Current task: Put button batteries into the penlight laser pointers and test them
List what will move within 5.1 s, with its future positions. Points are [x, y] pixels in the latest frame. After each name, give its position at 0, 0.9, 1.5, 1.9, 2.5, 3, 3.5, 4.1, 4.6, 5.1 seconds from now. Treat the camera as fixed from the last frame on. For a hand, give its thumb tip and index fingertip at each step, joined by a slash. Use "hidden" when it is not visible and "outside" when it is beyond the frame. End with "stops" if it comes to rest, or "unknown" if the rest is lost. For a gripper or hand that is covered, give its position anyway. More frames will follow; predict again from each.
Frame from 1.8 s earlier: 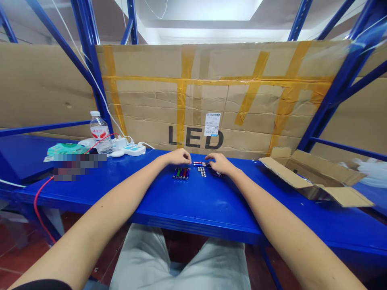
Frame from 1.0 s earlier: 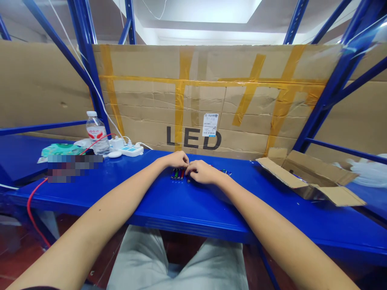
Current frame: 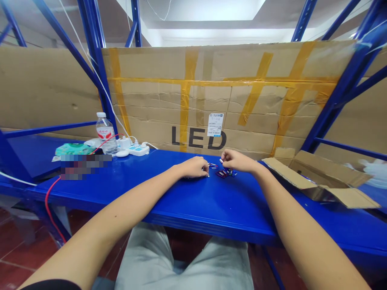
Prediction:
blue penlight laser pointer: [222, 162] [220, 160] [219, 159] [218, 160] [212, 160] stops
left hand: [207, 174]/[207, 175] [204, 176]/[206, 177] [198, 173]/[203, 176] [197, 174]/[198, 177] [209, 159]/[213, 159] [204, 167]/[207, 169] [199, 174]/[202, 177] [200, 176]/[200, 177] [210, 161]/[212, 162] [209, 162]/[215, 158]
right hand: [224, 165]/[223, 160] [223, 164]/[220, 158] [219, 164]/[218, 161] [218, 165]/[218, 161] [213, 164]/[211, 165] stops

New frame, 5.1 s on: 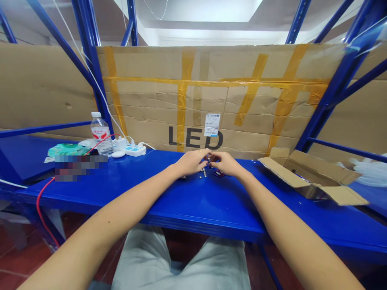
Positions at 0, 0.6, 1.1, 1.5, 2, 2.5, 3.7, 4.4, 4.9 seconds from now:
left hand: [206, 162]/[211, 158] [199, 174]/[202, 176] [197, 179]/[200, 180] [199, 183]/[202, 184] [204, 159]/[205, 160] [199, 159]/[201, 161] [204, 158]/[205, 159] stops

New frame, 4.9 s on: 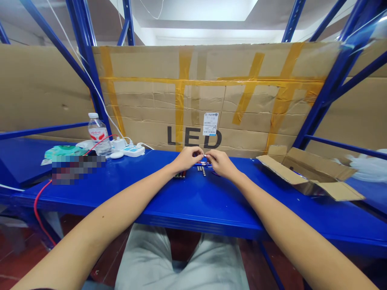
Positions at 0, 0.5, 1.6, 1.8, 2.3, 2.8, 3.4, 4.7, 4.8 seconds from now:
right hand: [207, 156]/[205, 160] [207, 159]/[207, 161] [207, 158]/[207, 162] [205, 161]/[208, 159] [205, 162]/[209, 162] [207, 161]/[210, 168] [208, 159]/[210, 159] stops

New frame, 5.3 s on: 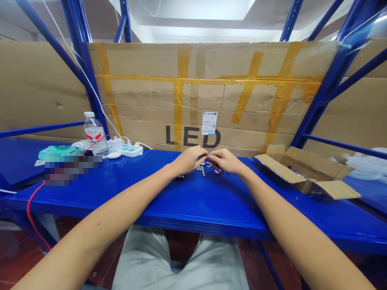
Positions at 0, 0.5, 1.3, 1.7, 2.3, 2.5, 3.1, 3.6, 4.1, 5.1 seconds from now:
blue penlight laser pointer: [208, 158] [210, 161] [207, 160] [193, 145] [203, 151] [203, 149] [199, 151] [199, 151] [199, 152] [205, 150]
penlight end cap: hidden hidden hidden [215, 172] [209, 157] [208, 156] [204, 153] [204, 154] [203, 154] hidden
left hand: [206, 157]/[208, 158] [209, 161]/[213, 163] [210, 171]/[210, 154] [200, 148]/[195, 143] [208, 156]/[207, 156] [206, 153]/[207, 155] [205, 153]/[203, 156] [206, 152]/[203, 156] [205, 154]/[202, 156] [205, 149]/[203, 151]
right hand: [207, 157]/[212, 165] [209, 160]/[209, 165] [206, 151]/[202, 156] [215, 173]/[217, 173] [208, 161]/[211, 160] [207, 159]/[212, 158] [206, 157]/[202, 160] [204, 155]/[203, 161] [204, 156]/[203, 158] [208, 151]/[205, 148]

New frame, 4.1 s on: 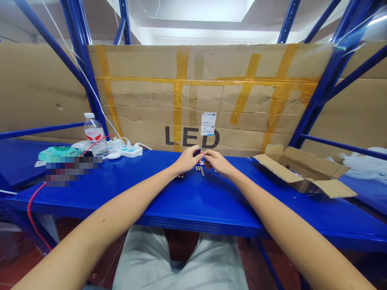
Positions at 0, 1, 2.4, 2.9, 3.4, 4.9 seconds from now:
blue penlight laser pointer: [198, 152] [204, 150] [199, 156] [207, 153] stops
left hand: [204, 154]/[201, 157] [204, 149]/[202, 151] [194, 140]/[198, 150] [181, 135]/[197, 142] stops
right hand: [203, 156]/[202, 158] [207, 151]/[204, 148] [202, 157]/[199, 161] [207, 153]/[203, 155] stops

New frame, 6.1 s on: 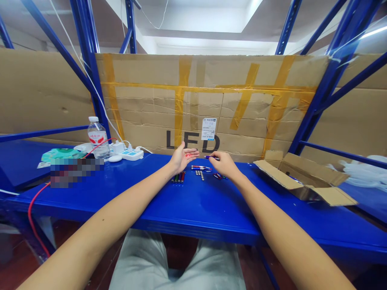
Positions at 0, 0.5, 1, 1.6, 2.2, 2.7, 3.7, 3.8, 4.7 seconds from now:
blue penlight laser pointer: [211, 157] [211, 156] [202, 159] [202, 160] [200, 159] [199, 165] stops
red penlight laser pointer: [183, 177] [183, 177] [183, 177] [183, 177] [183, 177] [183, 177] [183, 177] [183, 177] [197, 189]
left hand: [182, 141]/[197, 148] [183, 141]/[197, 150] [203, 159]/[203, 158] [199, 157]/[200, 159] [197, 159]/[197, 161] [194, 166]/[195, 167] [185, 164]/[186, 165] [184, 167]/[185, 169] [188, 177]/[189, 177]
right hand: [211, 158]/[208, 160] [211, 156]/[209, 159] [205, 160]/[201, 160] [206, 162]/[206, 161] [206, 161]/[202, 162] [204, 164]/[203, 165] [203, 161]/[199, 163] [196, 167]/[191, 171] [199, 196]/[200, 193]

